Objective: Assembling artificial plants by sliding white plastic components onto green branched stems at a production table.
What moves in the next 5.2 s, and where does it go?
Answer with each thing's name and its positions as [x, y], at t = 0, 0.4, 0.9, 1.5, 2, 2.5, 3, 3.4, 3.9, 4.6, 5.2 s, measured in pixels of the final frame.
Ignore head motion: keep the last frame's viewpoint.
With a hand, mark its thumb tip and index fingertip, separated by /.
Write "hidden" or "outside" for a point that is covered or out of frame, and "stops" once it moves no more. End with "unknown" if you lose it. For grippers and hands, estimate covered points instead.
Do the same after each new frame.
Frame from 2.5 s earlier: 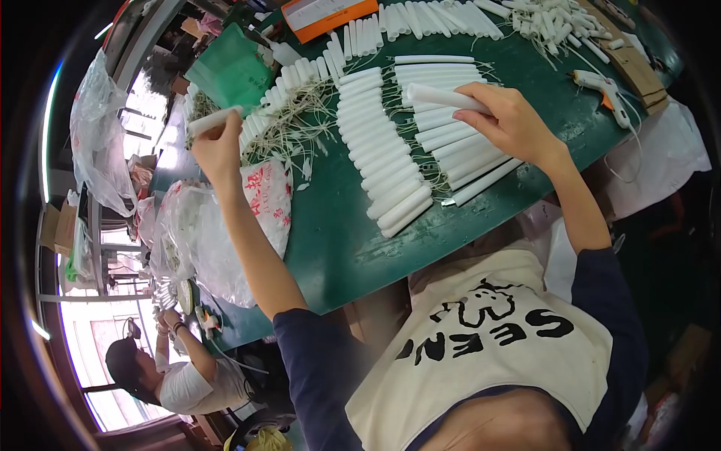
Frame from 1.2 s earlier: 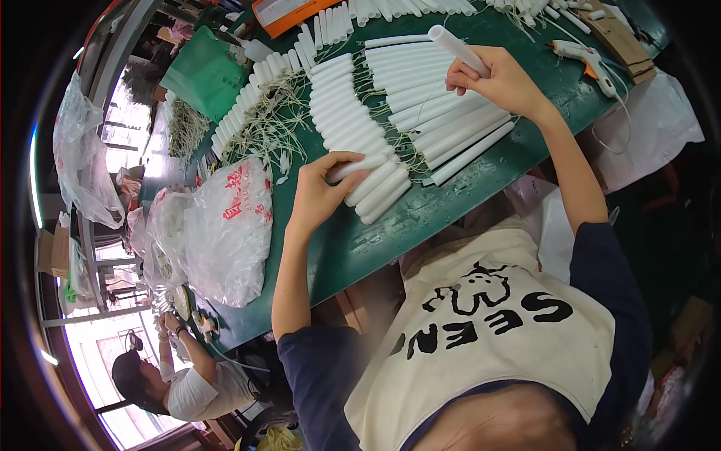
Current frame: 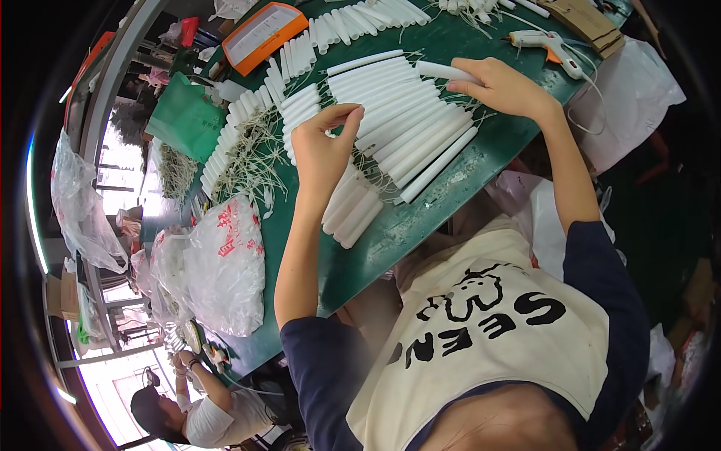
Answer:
hollow white plastic tube: [447, 72] [446, 80] [420, 114] [405, 130] [403, 129] [397, 128] [393, 124] [393, 125] [390, 127] [388, 139] [387, 138]
left hand: [359, 112]/[355, 107] [363, 115]/[360, 110] [369, 150]/[367, 138] [365, 146]/[361, 141] [366, 151]/[363, 142] [362, 146]/[361, 139] [360, 140]/[357, 134] [362, 142]/[360, 134] [363, 150]/[355, 114] [350, 186]/[345, 168] [318, 154]/[318, 148]
right hand: [449, 85]/[463, 81] [448, 93]/[457, 86] [427, 122]/[431, 103] [417, 129]/[417, 117] [414, 129]/[414, 115] [409, 123]/[409, 111] [407, 125]/[403, 112] [405, 126]/[398, 110] [405, 129]/[396, 116] [405, 136]/[395, 126] [404, 142]/[398, 137]

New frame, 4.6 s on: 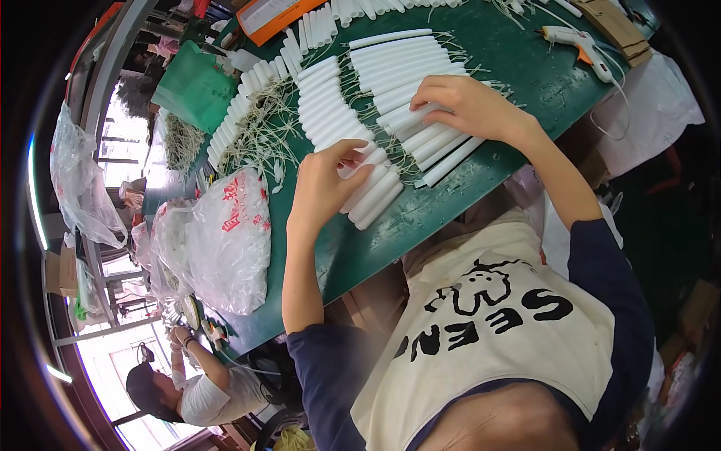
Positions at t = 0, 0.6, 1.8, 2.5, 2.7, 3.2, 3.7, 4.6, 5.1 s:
hollow white plastic tube: hidden hidden hidden hidden [309, 31] [305, 38] [395, 90] [435, 91] [430, 89]
white candle-shaped piece with wire: hidden hidden hidden hidden hidden hidden hidden [216, 155] [185, 141]
left hand: [367, 164]/[364, 145] [337, 129]/[336, 122] [328, 41]/[321, 37] [329, 40]/[325, 38] [331, 44]/[326, 44] [309, 36]/[300, 34] [226, 126]/[222, 127] [220, 154]/[219, 163] [193, 147]/[200, 155]
right hand: [429, 117]/[420, 106] [428, 124]/[422, 118] [470, 103]/[470, 100] [475, 100]/[474, 97] [476, 98]/[476, 96] [442, 90]/[428, 63] [421, 95]/[411, 78] [452, 96]/[445, 81] [448, 94]/[440, 79]

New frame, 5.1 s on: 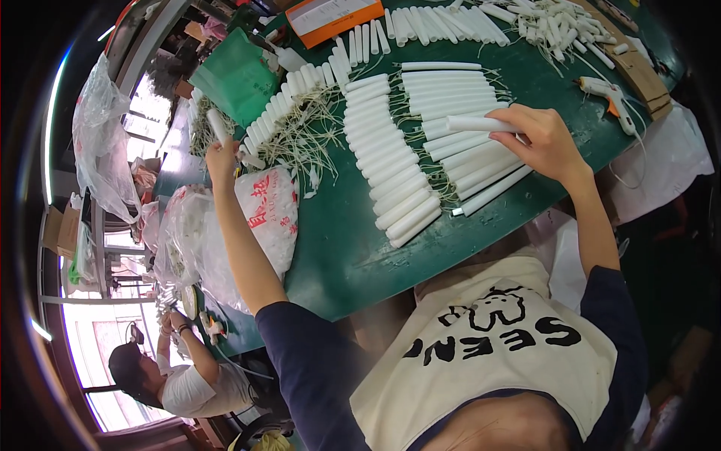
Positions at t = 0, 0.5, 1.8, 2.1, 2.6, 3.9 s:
hollow white plastic tube: [482, 124] [486, 127] [499, 128] [494, 130] [518, 105] [504, 131]
white candle-shaped piece with wire: [219, 127] [200, 117] hidden hidden [286, 152] [286, 152]
white candle-shaped piece with wire: hidden hidden [292, 83] [255, 73] [286, 69] hidden
white candle-shaped piece with wire: [250, 160] [249, 155] hidden [298, 165] stops
left hand: [226, 135]/[231, 145] [206, 137]/[217, 131] [302, 80]/[287, 88] [267, 73]/[258, 83] [300, 66]/[288, 59] [478, 136]/[476, 130]
right hand: [497, 131]/[493, 116] [501, 136]/[497, 119] [512, 137]/[512, 122] [508, 138]/[508, 123] [511, 129]/[517, 102] [513, 127]/[508, 119]

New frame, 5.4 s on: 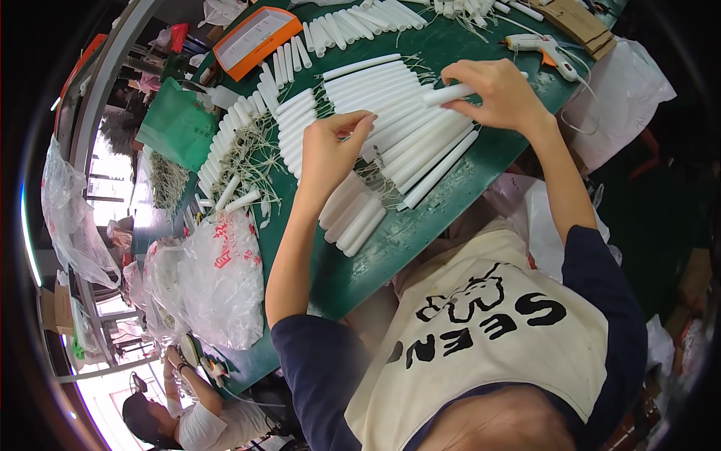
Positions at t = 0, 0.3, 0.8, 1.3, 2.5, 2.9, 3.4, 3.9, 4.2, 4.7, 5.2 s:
hollow white plastic tube: [453, 94] [428, 112] [419, 113] [416, 119] [402, 130] [398, 134] [390, 136] [387, 138] [384, 141] [384, 140] hidden
left hand: [369, 119]/[371, 115] [382, 128]/[382, 123] [373, 151]/[369, 151] [358, 141]/[356, 132] [357, 153]/[360, 146] [356, 154]/[358, 146] [355, 153]/[355, 146] [352, 175]/[347, 161] [348, 179]/[343, 167] [299, 121]/[296, 117] [300, 74]/[299, 67]
right hand: [451, 96]/[448, 78] [433, 118]/[435, 98] [427, 120]/[423, 102] [424, 116]/[417, 103] [407, 134]/[405, 121] [403, 137]/[401, 125] [401, 140]/[394, 125] [397, 140]/[387, 129] [396, 140]/[386, 132] [399, 139]/[390, 130] [431, 127]/[425, 119]

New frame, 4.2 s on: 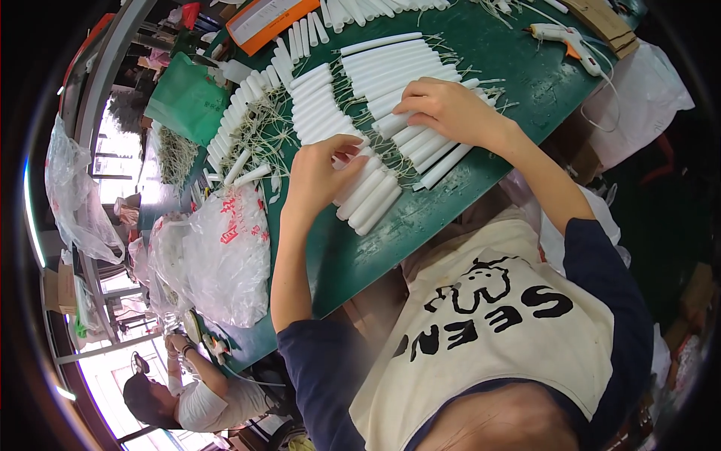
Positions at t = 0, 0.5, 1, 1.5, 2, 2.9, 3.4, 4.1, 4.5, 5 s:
hollow white plastic tube: hidden hidden [297, 40] [284, 46] [374, 117] [395, 112] [405, 113] [404, 113] [433, 64] [478, 41]
white candle-shaped piece with wire: hidden hidden hidden hidden hidden [156, 163] [223, 164] [141, 170] [205, 134] [318, 107]
left hand: [363, 155]/[358, 143] [314, 96]/[311, 92] [316, 50]/[315, 43] [296, 44]/[290, 45] [325, 136]/[317, 131] [165, 161]/[158, 169] [221, 164]/[212, 165] [154, 166]/[147, 180] [203, 147]/[192, 142] [311, 125]/[297, 107]
right hand: [415, 118]/[404, 110] [418, 118]/[408, 108] [451, 108]/[445, 99] [443, 108]/[436, 97] [415, 113]/[395, 95] [422, 114]/[411, 100] [433, 113]/[421, 99] [431, 114]/[420, 102] [430, 95]/[426, 73] [423, 80]/[465, 76]

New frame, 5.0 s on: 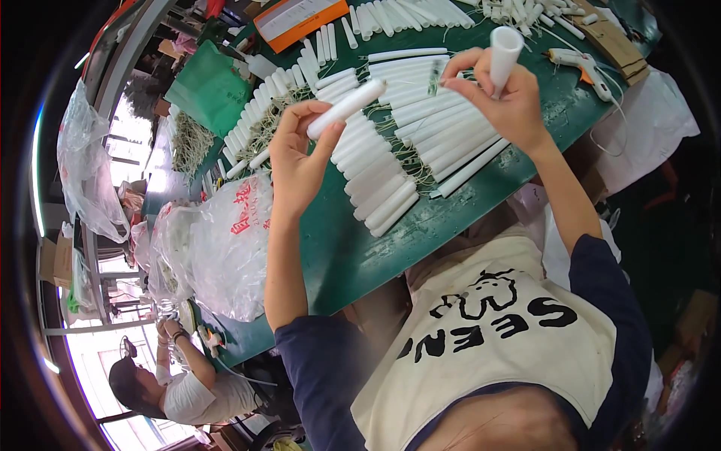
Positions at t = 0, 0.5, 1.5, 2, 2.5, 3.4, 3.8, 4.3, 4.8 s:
hollow white plastic tube: [502, 61] [426, 78] [436, 100] [440, 99] [474, 87] [502, 74] [483, 87] [462, 101] [446, 113]
white candle-shaped piece with wire: [346, 108] [314, 111] [365, 168] hidden hidden hidden hidden hidden hidden
left hand: [337, 125]/[325, 107] [310, 128]/[309, 111] [347, 171]/[345, 161] [423, 111]/[421, 105] [427, 101]/[426, 93] [422, 84]/[420, 78] [433, 94]/[430, 89] [405, 130]/[399, 127] [407, 133]/[391, 131]
right hand: [449, 92]/[488, 93] [416, 122]/[413, 91] [454, 108]/[460, 106] [453, 108]/[456, 93] [486, 96]/[488, 95] [506, 86]/[517, 83] [489, 96]/[502, 85] [472, 110]/[478, 92] [459, 119]/[457, 105]

